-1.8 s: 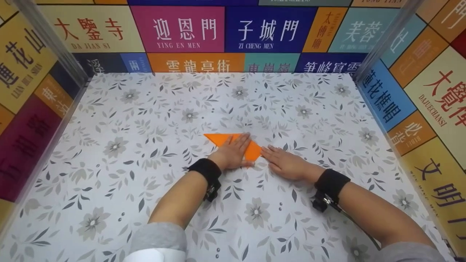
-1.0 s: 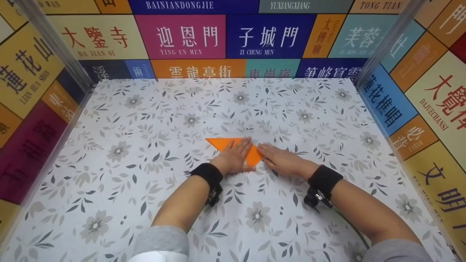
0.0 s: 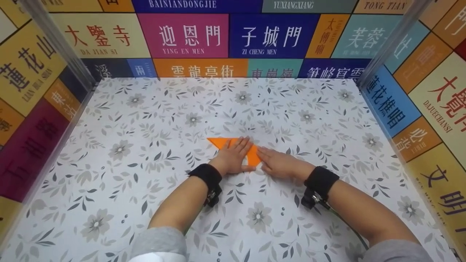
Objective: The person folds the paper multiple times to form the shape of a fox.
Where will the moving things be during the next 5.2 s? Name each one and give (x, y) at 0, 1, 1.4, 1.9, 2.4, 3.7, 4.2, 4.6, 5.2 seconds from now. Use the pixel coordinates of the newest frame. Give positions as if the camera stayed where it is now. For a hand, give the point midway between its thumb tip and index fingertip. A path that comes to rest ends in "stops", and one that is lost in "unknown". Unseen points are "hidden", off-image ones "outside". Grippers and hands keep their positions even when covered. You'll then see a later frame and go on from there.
left hand: (258, 152) (256, 156) (256, 157) (225, 128) (214, 128) (223, 135) (224, 135) (231, 137) (241, 141)

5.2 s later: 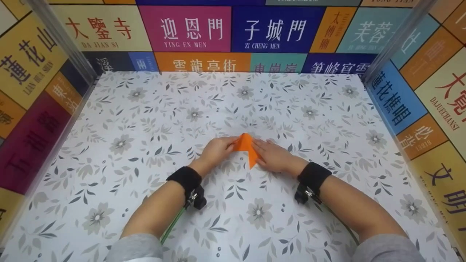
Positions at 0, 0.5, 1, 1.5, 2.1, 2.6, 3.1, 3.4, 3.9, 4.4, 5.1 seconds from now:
left hand: (242, 137) (248, 144) (248, 141) (249, 143) (249, 146) (251, 150) stops

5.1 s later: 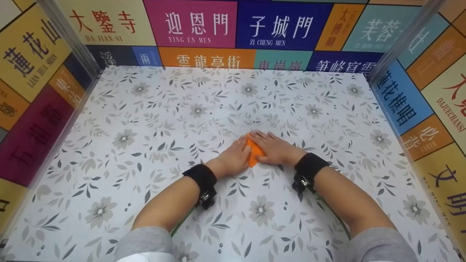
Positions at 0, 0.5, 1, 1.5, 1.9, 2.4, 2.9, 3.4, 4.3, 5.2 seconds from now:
left hand: (253, 151) (254, 149) (253, 150) (254, 149) (254, 150) (253, 150) (251, 156) (253, 167) (253, 158) (251, 139)

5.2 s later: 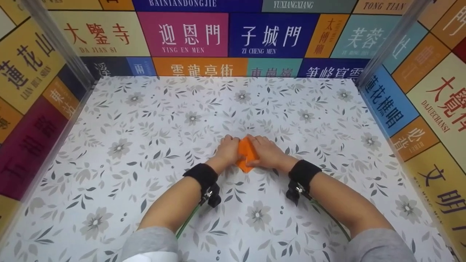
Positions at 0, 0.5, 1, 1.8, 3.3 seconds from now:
orange origami paper: (247, 154) (249, 154) (249, 150) (246, 136) (243, 141)
left hand: (246, 145) (246, 146) (250, 143) (249, 131) (241, 145)
right hand: (251, 146) (254, 141) (256, 139) (254, 128) (248, 151)

